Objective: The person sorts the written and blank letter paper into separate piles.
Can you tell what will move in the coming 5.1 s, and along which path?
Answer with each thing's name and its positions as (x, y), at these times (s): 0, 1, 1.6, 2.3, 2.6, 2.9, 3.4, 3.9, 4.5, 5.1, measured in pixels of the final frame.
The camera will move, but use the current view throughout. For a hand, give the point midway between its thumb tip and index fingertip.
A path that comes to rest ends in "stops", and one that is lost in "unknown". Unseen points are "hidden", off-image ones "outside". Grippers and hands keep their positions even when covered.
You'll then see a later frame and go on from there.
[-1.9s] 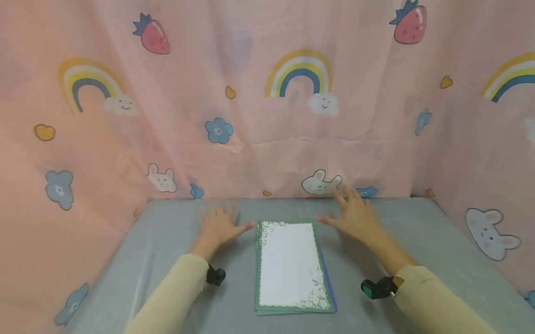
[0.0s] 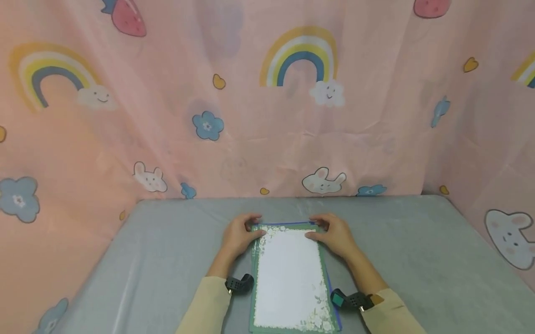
green-bordered blank letter paper: (291, 278) (290, 277) (295, 277) (292, 267) (294, 266) (293, 259) (292, 255) (290, 248) (287, 236) (287, 232)
right hand: (315, 226) (321, 220) (322, 218) (319, 218) (321, 219) (323, 216) (325, 215) (319, 221) stops

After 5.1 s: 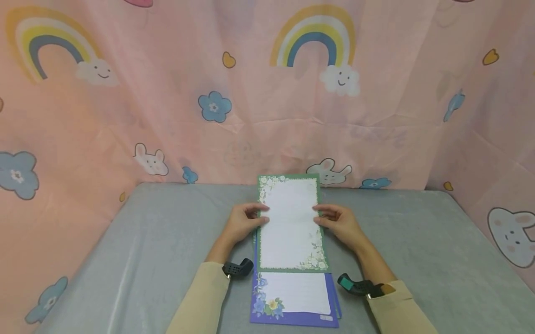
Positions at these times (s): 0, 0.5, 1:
green-bordered blank letter paper: (290, 223) (293, 213) (306, 209)
left hand: (276, 214) (277, 205) (288, 201)
right hand: (321, 213) (327, 202) (342, 192)

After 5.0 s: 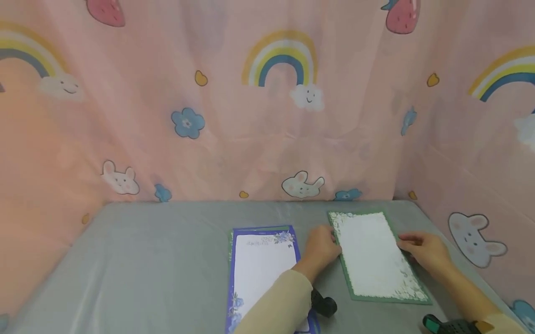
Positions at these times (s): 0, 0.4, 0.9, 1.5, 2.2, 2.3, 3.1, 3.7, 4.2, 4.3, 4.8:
purple-bordered written letter paper: (264, 268) (264, 268) (264, 268) (264, 268) (269, 283) stops
left hand: (341, 238) (320, 234) (257, 225) (235, 235) (241, 240) (241, 240) (245, 242) (247, 242) (251, 241) stops
right hand: (404, 238) (388, 232) (343, 217) (308, 213) (301, 235) stops

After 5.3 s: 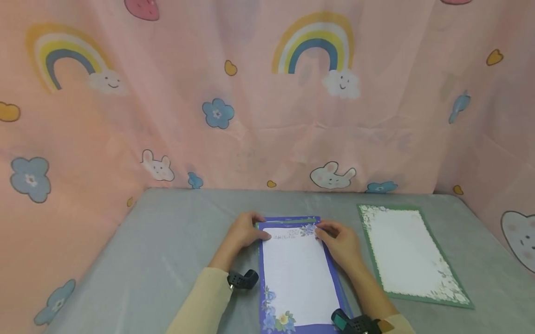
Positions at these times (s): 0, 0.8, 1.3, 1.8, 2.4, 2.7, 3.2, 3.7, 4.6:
purple-bordered written letter paper: (298, 276) (295, 273) (291, 248) (294, 239) stops
stack of green and purple letter paper: (292, 220) (292, 216) (294, 198) (294, 195) (295, 230) (295, 249) (296, 286) stops
left hand: (274, 228) (276, 223) (277, 202) (274, 198) (272, 196) (271, 201) (266, 198) (266, 198) (261, 194)
right hand: (324, 226) (326, 227) (326, 226) (327, 226) (326, 226) (327, 225) (326, 226) (324, 214) (321, 217)

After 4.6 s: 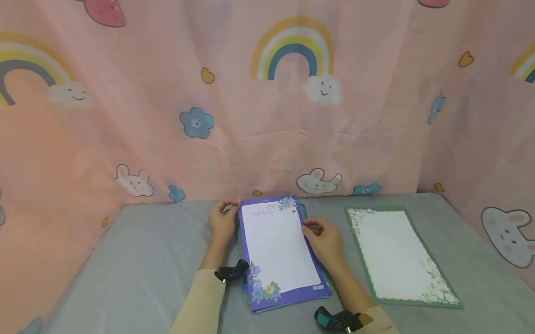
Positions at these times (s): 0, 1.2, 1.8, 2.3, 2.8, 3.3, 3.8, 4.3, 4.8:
purple-bordered written letter paper: (280, 251) (282, 238) (281, 238) (278, 239) (280, 244) (276, 243) (274, 242) (271, 235) (267, 233)
left hand: (247, 203) (264, 214) (266, 219) (267, 217) (270, 230) (262, 230) (260, 227) (257, 219) (252, 217)

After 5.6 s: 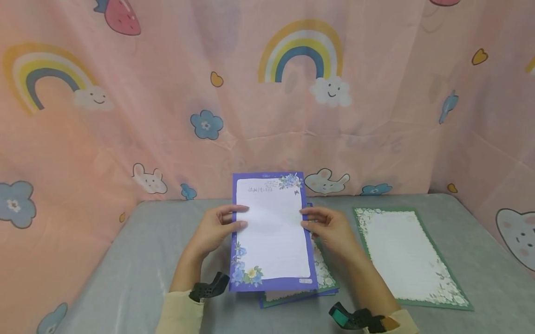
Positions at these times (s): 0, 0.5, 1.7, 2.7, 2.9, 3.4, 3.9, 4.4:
purple-bordered written letter paper: (272, 230) (268, 230) (249, 241) (205, 237) (207, 243) stops
left hand: (255, 216) (253, 215) (234, 214) (192, 216) (194, 218) (197, 227) stops
right hand: (309, 217) (307, 218) (286, 228) (239, 223) (242, 228) (243, 235) stops

